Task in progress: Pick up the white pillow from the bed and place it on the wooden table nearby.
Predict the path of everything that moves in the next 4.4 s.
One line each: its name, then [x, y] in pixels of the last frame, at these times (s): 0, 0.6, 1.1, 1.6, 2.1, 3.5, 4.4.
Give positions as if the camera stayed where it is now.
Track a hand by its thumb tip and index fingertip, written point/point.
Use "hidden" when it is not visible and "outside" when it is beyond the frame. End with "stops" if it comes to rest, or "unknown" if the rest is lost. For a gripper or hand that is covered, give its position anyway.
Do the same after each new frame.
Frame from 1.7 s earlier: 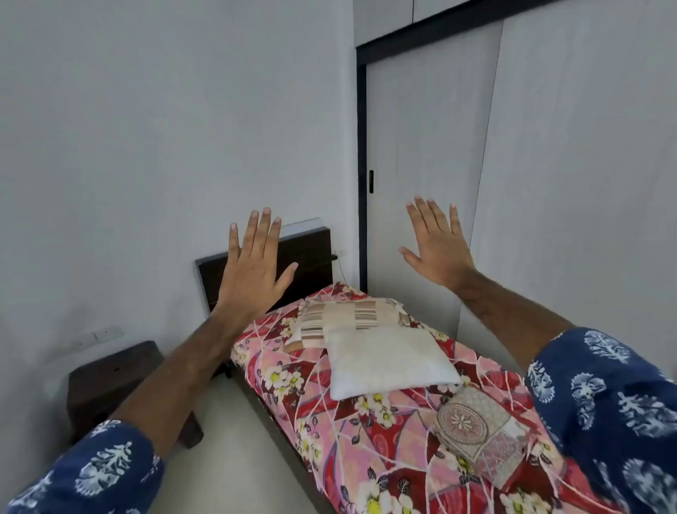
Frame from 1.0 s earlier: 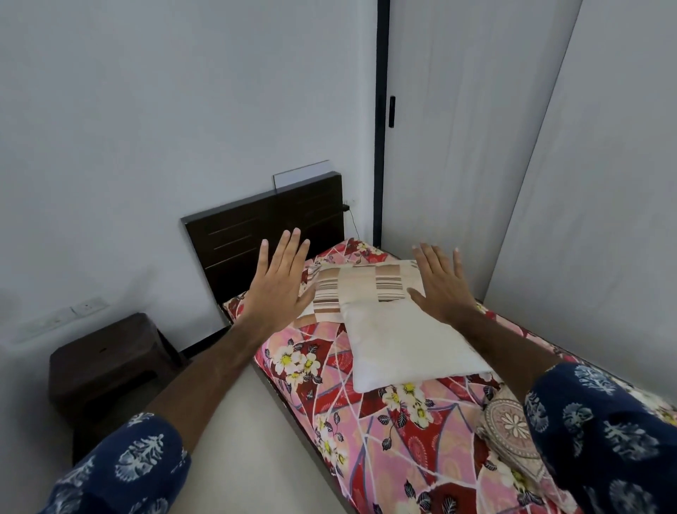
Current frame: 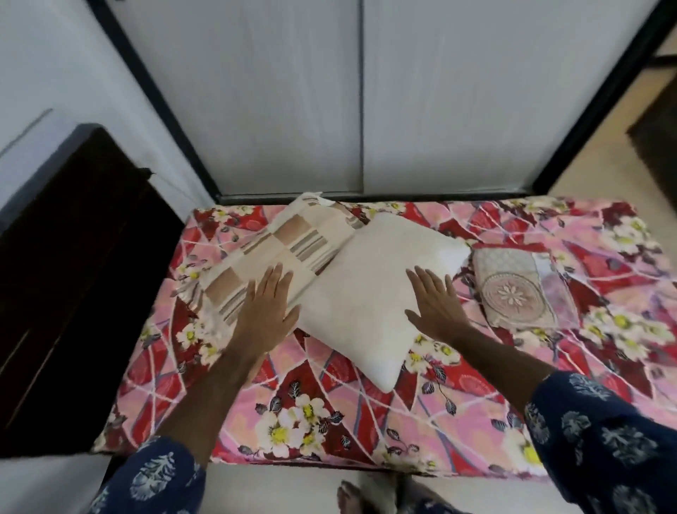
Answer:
white pillow: [379, 291] [384, 286] [386, 288] [381, 350] [383, 362] hidden hidden
left hand: [296, 305]/[286, 273] [329, 291]/[322, 276] [342, 300]/[327, 295] [324, 339]/[322, 339] [351, 345]/[338, 333] unknown
right hand: [405, 307]/[413, 267] [406, 315]/[433, 312] [399, 316]/[405, 317] [410, 377]/[428, 378] [414, 364]/[437, 360] unknown

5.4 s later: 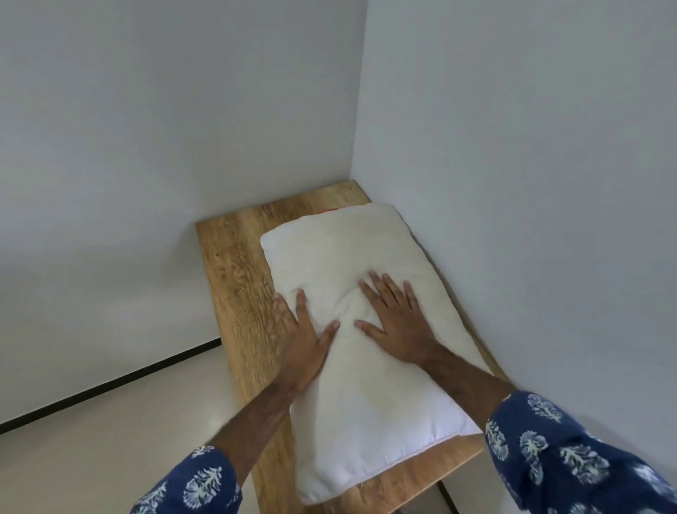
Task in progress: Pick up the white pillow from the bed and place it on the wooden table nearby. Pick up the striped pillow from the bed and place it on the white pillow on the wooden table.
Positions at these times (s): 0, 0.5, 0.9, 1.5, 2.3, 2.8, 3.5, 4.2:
white pillow: [365, 334] [368, 301] [379, 288] stops
left hand: [338, 319]/[295, 288] [341, 294]/[300, 273] [275, 374]/[231, 352] unknown
right hand: [358, 319]/[364, 281] [362, 289]/[362, 257] [278, 365]/[260, 314] unknown

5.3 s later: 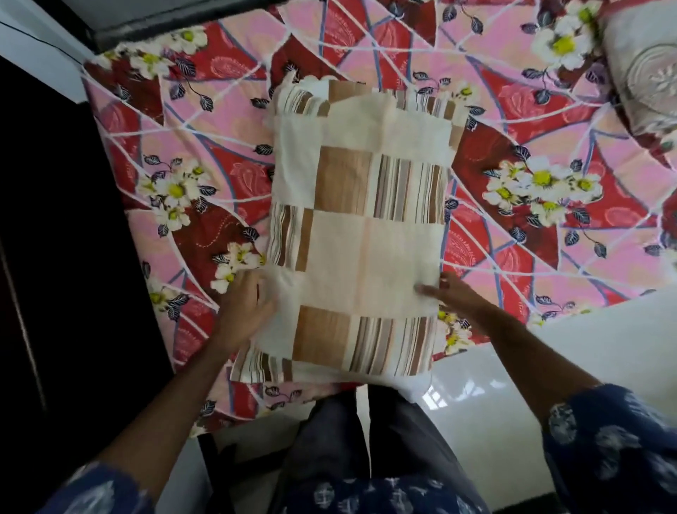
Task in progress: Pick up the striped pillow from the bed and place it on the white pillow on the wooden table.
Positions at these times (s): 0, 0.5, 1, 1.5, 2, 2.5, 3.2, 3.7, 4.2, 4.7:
brown and cream striped pillow: [358, 238] [363, 249] [591, 283] outside hidden hidden hidden outside outside outside
left hand: [277, 300]/[270, 288] [323, 242]/[293, 225] [557, 246]/[511, 177] outside unknown
right hand: [413, 289]/[419, 280] [425, 243]/[440, 239] outside unknown

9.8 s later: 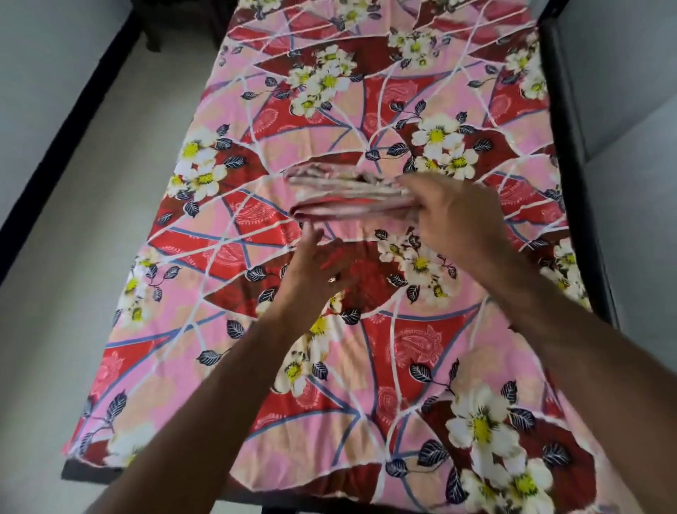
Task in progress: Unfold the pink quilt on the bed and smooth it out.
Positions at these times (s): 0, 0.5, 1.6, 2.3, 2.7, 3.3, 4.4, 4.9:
pink patterned quilt: [365, 194] [321, 378] [322, 368] [351, 370] [352, 367] [351, 368] [354, 365] [369, 302]
left hand: [312, 225]/[334, 230] [258, 326]/[285, 342] [286, 370]/[281, 350] [253, 393]/[251, 345] [315, 456]/[318, 391] [313, 395]/[308, 387] [270, 390]/[275, 393] [311, 197]/[306, 177]
right hand: [403, 197]/[403, 172] [246, 416]/[270, 371] [292, 367]/[305, 330] [455, 409]/[471, 372] [373, 458]/[378, 394] [403, 433]/[390, 399] [470, 415]/[457, 417] [436, 202]/[443, 186]

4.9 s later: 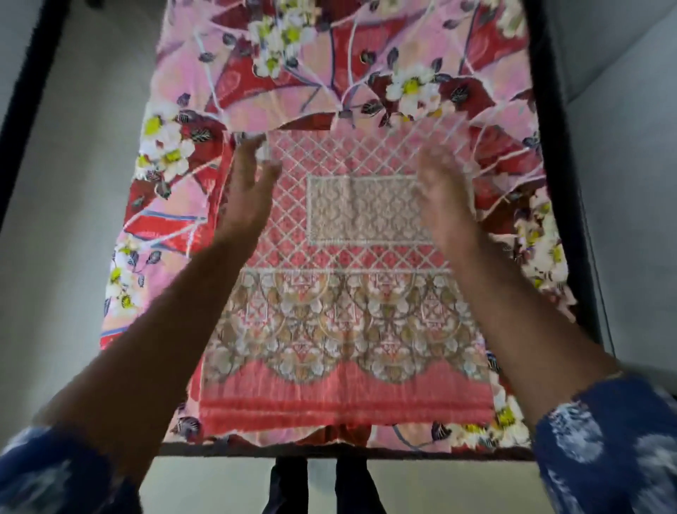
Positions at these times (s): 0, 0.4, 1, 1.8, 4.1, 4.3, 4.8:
pink patterned quilt: [349, 270] [343, 272] [341, 271] [351, 269] [263, 447] [286, 369] [316, 309]
left hand: [280, 170]/[273, 149] [284, 333]/[269, 295] [361, 370]/[379, 328] [413, 343]/[419, 352] outside [137, 333]/[123, 279] [257, 337]/[259, 306]
right hand: [406, 165]/[414, 147] [394, 324]/[403, 288] [458, 355]/[480, 334] [416, 360]/[441, 330] outside [503, 390]/[497, 334] [367, 344]/[377, 306]

